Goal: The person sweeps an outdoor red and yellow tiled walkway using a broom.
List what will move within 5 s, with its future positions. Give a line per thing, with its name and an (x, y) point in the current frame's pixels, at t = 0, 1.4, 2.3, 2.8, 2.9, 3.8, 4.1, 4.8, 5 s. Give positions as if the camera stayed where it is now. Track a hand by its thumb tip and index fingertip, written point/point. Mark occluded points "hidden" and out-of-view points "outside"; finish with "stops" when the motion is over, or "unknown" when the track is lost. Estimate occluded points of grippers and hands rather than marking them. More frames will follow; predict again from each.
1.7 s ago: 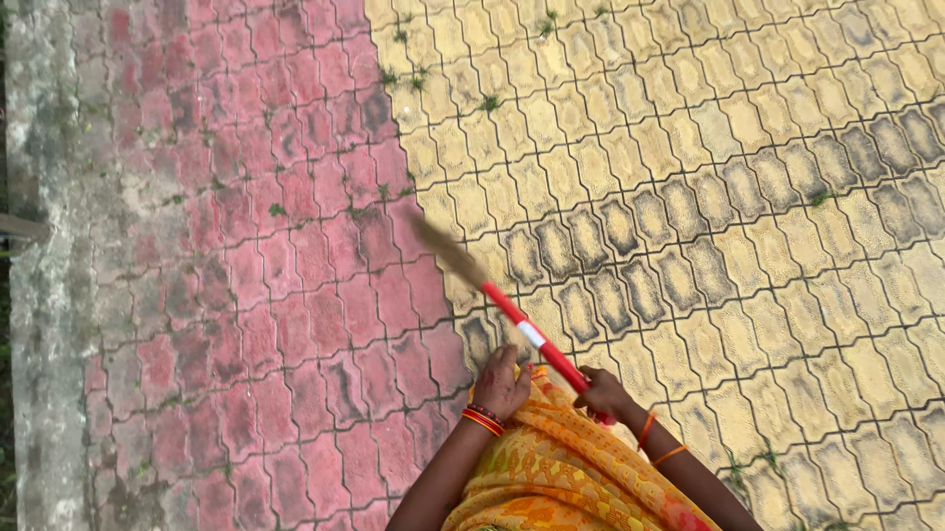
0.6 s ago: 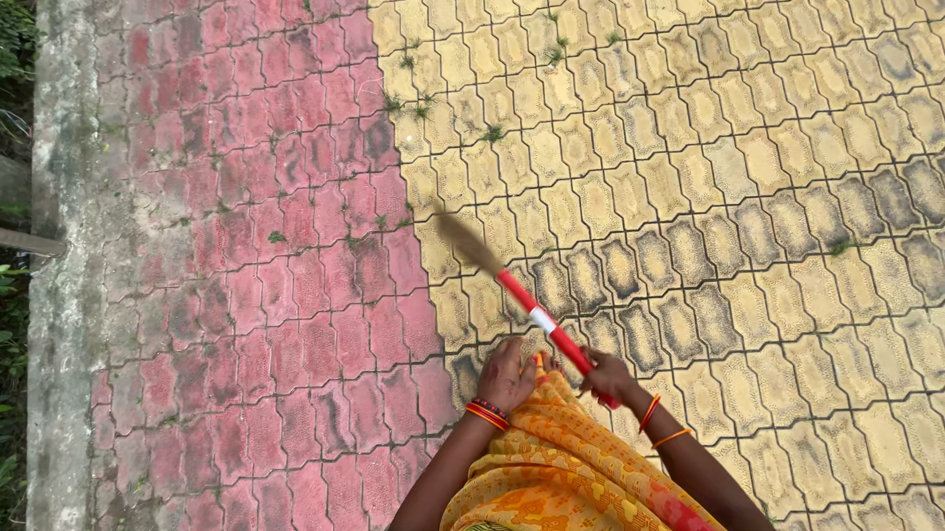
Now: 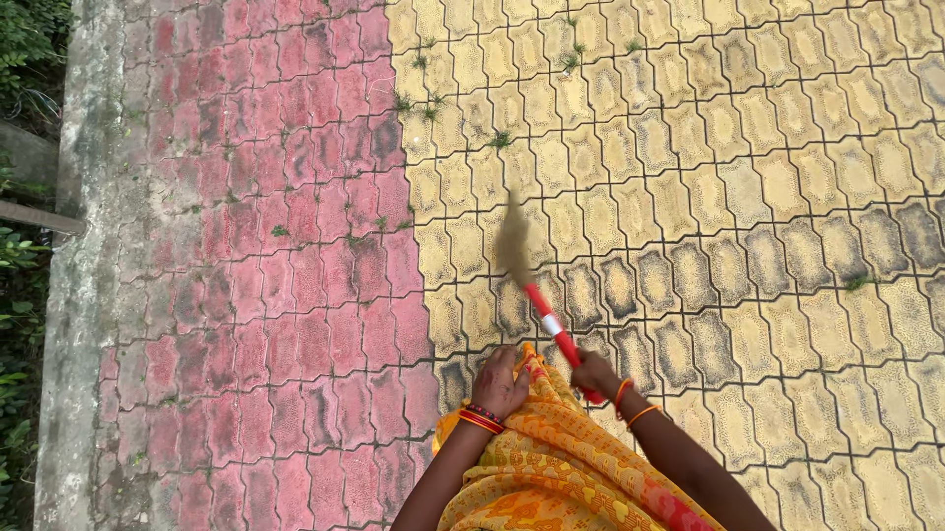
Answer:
grass broom with red handle: (537, 299) (428, 264) (495, 207) (452, 186) (504, 142) (465, 182) (476, 139) (452, 108) (440, 89)
left hand: (525, 371)/(513, 347) (469, 292)/(464, 283) (445, 261)/(439, 244) (476, 212)/(469, 199) (490, 207)/(483, 194) (512, 188)/(504, 176) (506, 160)/(499, 151) (446, 120)/(442, 112) (448, 108)/(446, 101)
right hand: (569, 381)/(567, 357) (479, 314)/(483, 310) (505, 277)/(513, 265) (518, 247)/(517, 224) (544, 223)/(557, 197) (529, 217)/(522, 212) (540, 193)/(541, 176) (484, 159)/(490, 156) (480, 148)/(493, 135)

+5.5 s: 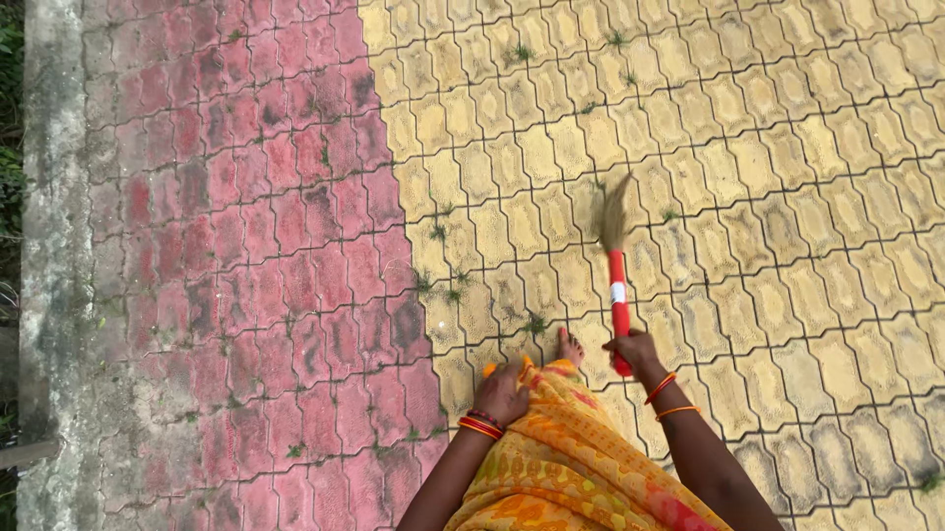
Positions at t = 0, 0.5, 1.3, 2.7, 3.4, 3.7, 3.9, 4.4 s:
grass broom with red handle: (617, 270) (514, 283) (558, 216) (440, 233) (612, 93) (518, 162) (492, 179) (607, 92)
left hand: (525, 387)/(519, 364) (577, 316)/(564, 308) (528, 266)/(519, 256) (490, 243)/(483, 236) (517, 195)/(509, 194) (544, 186)/(534, 183) (548, 187)/(537, 185) (565, 178)/(554, 180)
right hand: (599, 344)/(608, 339) (595, 345)/(585, 335) (575, 292)/(577, 282) (510, 265)/(512, 265) (605, 156)/(611, 157) (564, 202)/(563, 201) (562, 210)/(558, 209) (612, 172)/(621, 161)

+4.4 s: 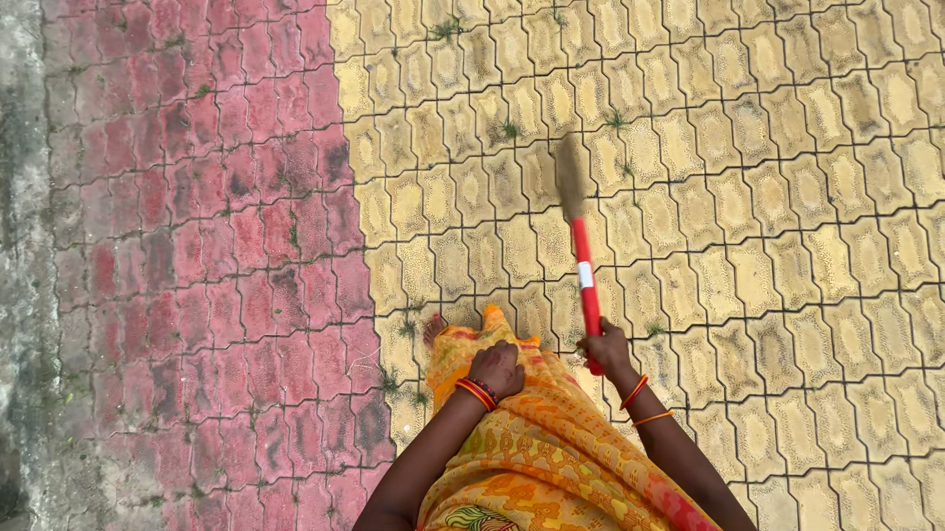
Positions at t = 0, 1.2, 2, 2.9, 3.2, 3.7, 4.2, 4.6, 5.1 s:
grass broom with red handle: (582, 245) (563, 208) (402, 249) (385, 234) (445, 142) (527, 102) (404, 164) (509, 57) (427, 102)
left hand: (520, 368)/(509, 362) (484, 349)/(475, 345) (423, 314)/(419, 309) (410, 266)/(406, 260) (454, 200)/(450, 198) (466, 197)/(461, 192) (461, 182)/(454, 181) (448, 160)/(440, 160) (410, 169)/(403, 168)
right hand: (578, 344)/(592, 323) (553, 293)/(565, 282) (475, 320)/(475, 293) (446, 271)/(446, 258) (504, 214)/(512, 188) (518, 165)/(530, 166) (469, 192)/(475, 184) (516, 135)/(533, 126) (443, 169)/(448, 165)

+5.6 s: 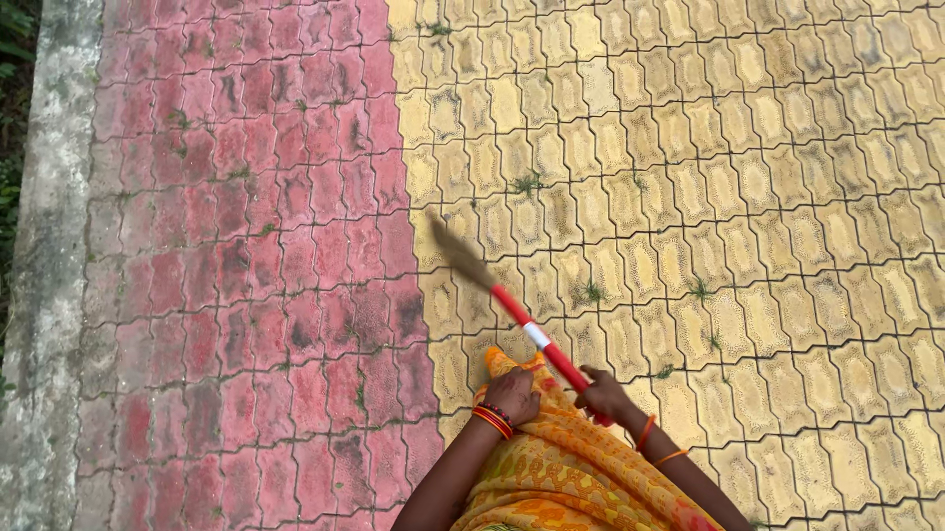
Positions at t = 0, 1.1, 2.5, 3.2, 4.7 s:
grass broom with red handle: (512, 307) (554, 254) (611, 212) (432, 225) (531, 184)
left hand: (536, 394)/(528, 381) (583, 330)/(571, 323) (595, 280)/(581, 272) (476, 271)/(465, 278) (527, 245)/(525, 243)
right hand: (579, 403)/(581, 367) (613, 338)/(614, 310) (591, 301)/(588, 283) (570, 288)/(566, 276) (520, 237)/(516, 207)

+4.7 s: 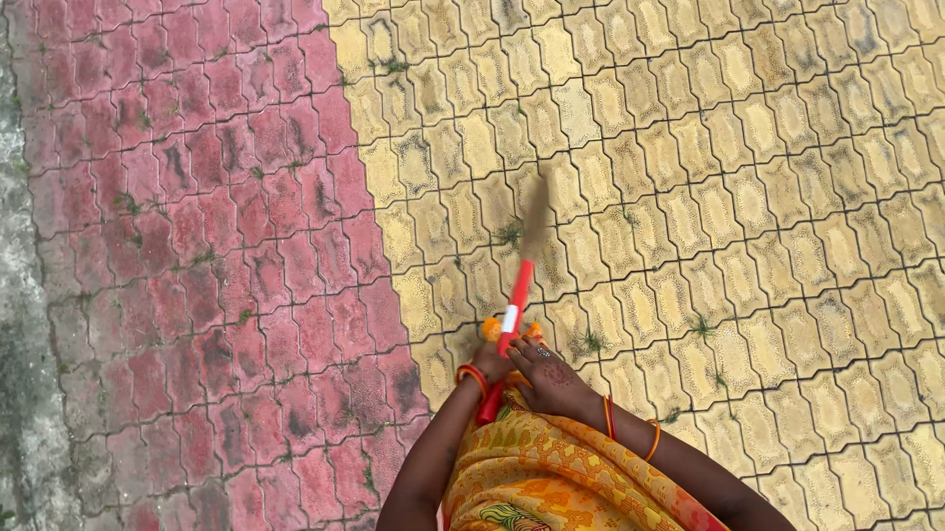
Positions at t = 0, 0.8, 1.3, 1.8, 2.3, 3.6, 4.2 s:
grass broom with red handle: (521, 283) (405, 283) (541, 271) (468, 270) (515, 235) (533, 219) (512, 220)
left hand: (524, 356)/(522, 349) (445, 337)/(438, 342) (524, 350)/(516, 343) (489, 331)/(480, 337) (532, 319)/(522, 324) (557, 292)/(545, 298) (526, 286)/(520, 285)
right hand: (518, 385)/(510, 347) (509, 393)/(503, 354) (511, 348)/(500, 310) (538, 348)/(529, 309) (548, 340)/(547, 287) (575, 311)/(569, 269) (572, 298)/(565, 255)

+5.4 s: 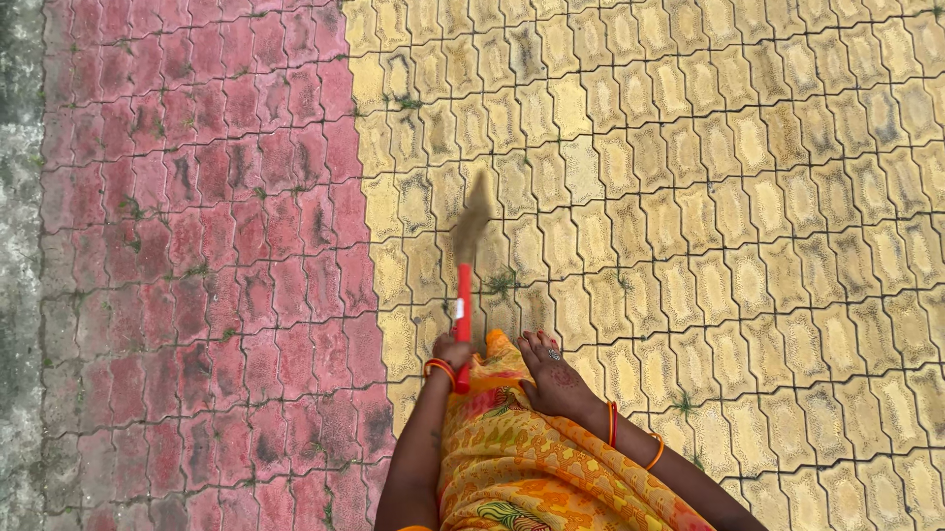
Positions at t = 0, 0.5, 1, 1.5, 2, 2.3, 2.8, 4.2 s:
grass broom with red handle: (464, 282) (441, 268) (540, 286) (413, 246) (465, 247) (391, 239) (448, 193) (537, 172)
left hand: (472, 344)/(463, 346) (475, 339)/(465, 340) (523, 356)/(510, 356) (449, 305)/(442, 308) (454, 316)/(445, 315) (404, 297)/(398, 297) (463, 273)/(455, 276) (518, 229)/(511, 228)
right hand: (523, 384)/(522, 338) (521, 384)/(521, 338) (520, 382)/(522, 338) (502, 354)/(505, 310) (459, 331)/(466, 291) (455, 329)/(462, 290) (470, 283)/(470, 242) (497, 228)/(499, 190)

